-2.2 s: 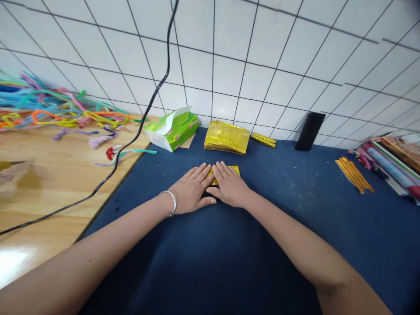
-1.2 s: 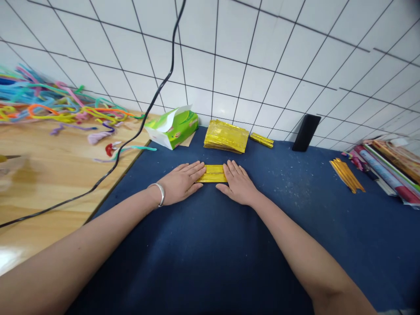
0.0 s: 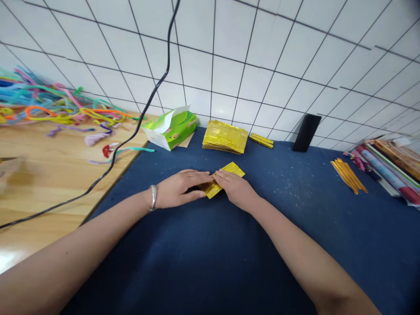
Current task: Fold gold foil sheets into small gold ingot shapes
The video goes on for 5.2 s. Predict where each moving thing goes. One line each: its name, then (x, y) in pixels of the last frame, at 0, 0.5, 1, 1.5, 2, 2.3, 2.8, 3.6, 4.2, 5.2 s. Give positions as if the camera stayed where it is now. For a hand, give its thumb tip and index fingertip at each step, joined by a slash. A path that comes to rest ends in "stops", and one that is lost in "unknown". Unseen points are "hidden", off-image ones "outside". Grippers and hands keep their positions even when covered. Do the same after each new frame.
left hand: (202, 194)/(214, 181) (197, 186)/(210, 184) (200, 189)/(210, 188) (203, 192)/(212, 191) (202, 196)/(209, 194) (201, 196)/(209, 196) (207, 192)/(211, 193) (210, 188)/(207, 189) (210, 187)/(203, 189) (206, 203)/(217, 195)
right hand: (226, 185)/(214, 177) (221, 187)/(208, 181) (219, 188)/(210, 184) (225, 190)/(220, 190) (223, 196)/(223, 195) (222, 199)/(221, 196) (224, 194)/(224, 195) (227, 191)/(230, 194) (227, 192)/(231, 194) (222, 204)/(220, 199)

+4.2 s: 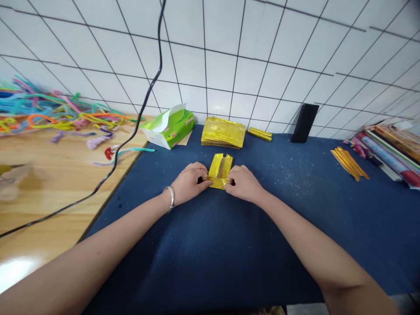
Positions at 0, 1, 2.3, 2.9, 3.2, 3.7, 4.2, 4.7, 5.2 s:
folded gold foil sheet: (220, 171) (220, 171) (227, 173) (228, 176) (226, 171) (226, 173) (221, 173) stops
left hand: (211, 182)/(204, 183) (208, 196)/(218, 189) (215, 186)/(214, 178) (212, 178)/(216, 175) (216, 159)/(221, 160) (212, 172)/(220, 168) (213, 171)/(215, 169) (212, 175)/(216, 168) (210, 188)/(215, 177)
right hand: (228, 185)/(232, 187) (224, 197)/(221, 193) (240, 170)/(238, 164) (241, 171)/(241, 159) (240, 175)/(235, 166) (242, 177)/(229, 171) (235, 178)/(227, 179) (236, 181)/(230, 177) (231, 179)/(230, 177)

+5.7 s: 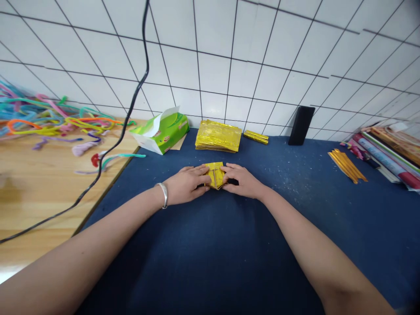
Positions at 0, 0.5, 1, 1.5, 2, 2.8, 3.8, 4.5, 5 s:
left hand: (207, 188)/(210, 187) (208, 183)/(211, 182) (209, 182)/(206, 186) (208, 183)/(203, 187) (208, 183)/(202, 186) (205, 184)/(208, 185) (205, 192)/(210, 188) (202, 183)/(212, 176) (194, 182)/(209, 178)

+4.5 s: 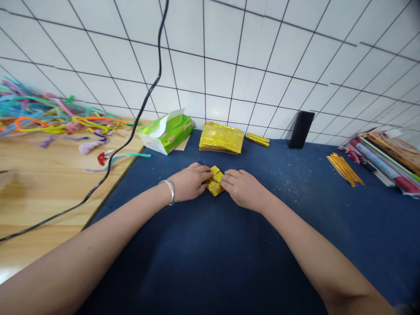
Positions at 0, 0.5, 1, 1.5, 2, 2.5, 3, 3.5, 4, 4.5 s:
folded gold foil sheet: (216, 180) (217, 178) (222, 176) stops
left hand: (207, 183)/(215, 177) (198, 182)/(213, 178) (206, 184)/(216, 182) (210, 183)/(213, 184) (213, 180)/(212, 181) (212, 179)/(209, 182) (213, 180)/(209, 182) (213, 180)/(210, 181) (215, 174)/(212, 176) (210, 174)/(215, 170)
right hand: (228, 188)/(223, 185) (228, 187)/(222, 186) (236, 183)/(231, 182) (234, 188)/(234, 187) (235, 184)/(236, 188) (236, 183)/(237, 187) (236, 184)/(236, 186) (236, 184)/(238, 186) (238, 175)/(240, 179) (250, 179)/(231, 177)

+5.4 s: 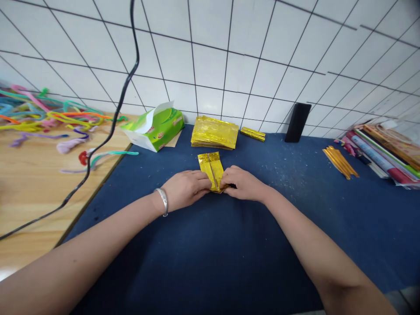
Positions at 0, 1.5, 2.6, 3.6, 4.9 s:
folded gold foil sheet: (213, 171) (213, 171) (211, 171) (199, 180) (209, 163)
left hand: (208, 190)/(214, 190) (207, 189)/(204, 187) (207, 192)/(217, 193) (183, 154)/(188, 150) (198, 174)/(201, 174)
right hand: (227, 190)/(221, 191) (226, 187)/(230, 184) (227, 183)/(232, 182) (218, 194)/(223, 183) (223, 181)/(216, 168)

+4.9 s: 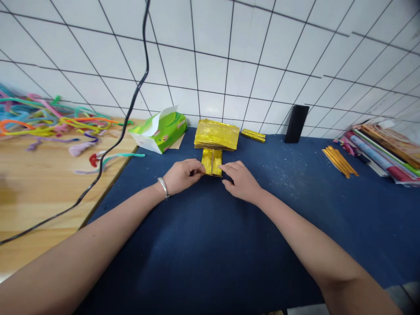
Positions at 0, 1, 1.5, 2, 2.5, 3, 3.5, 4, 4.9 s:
folded gold foil sheet: (212, 163) (219, 169) (220, 169) (221, 170) (227, 170) (222, 168) (215, 169) stops
left hand: (202, 174)/(205, 173) (212, 181)/(209, 183) (209, 181)/(205, 182) (207, 181)/(216, 183) (214, 188)/(217, 188) (202, 180)/(210, 179) (199, 182)/(203, 176) (197, 181)/(202, 178) (199, 174)/(200, 176)
right hand: (225, 180)/(218, 168) (223, 183)/(228, 188) (223, 183)/(229, 187) (228, 185)/(228, 184) (225, 191)/(223, 192) (244, 167)/(238, 159) (235, 173)/(228, 169) (234, 174)/(231, 174) (234, 172)/(234, 177)

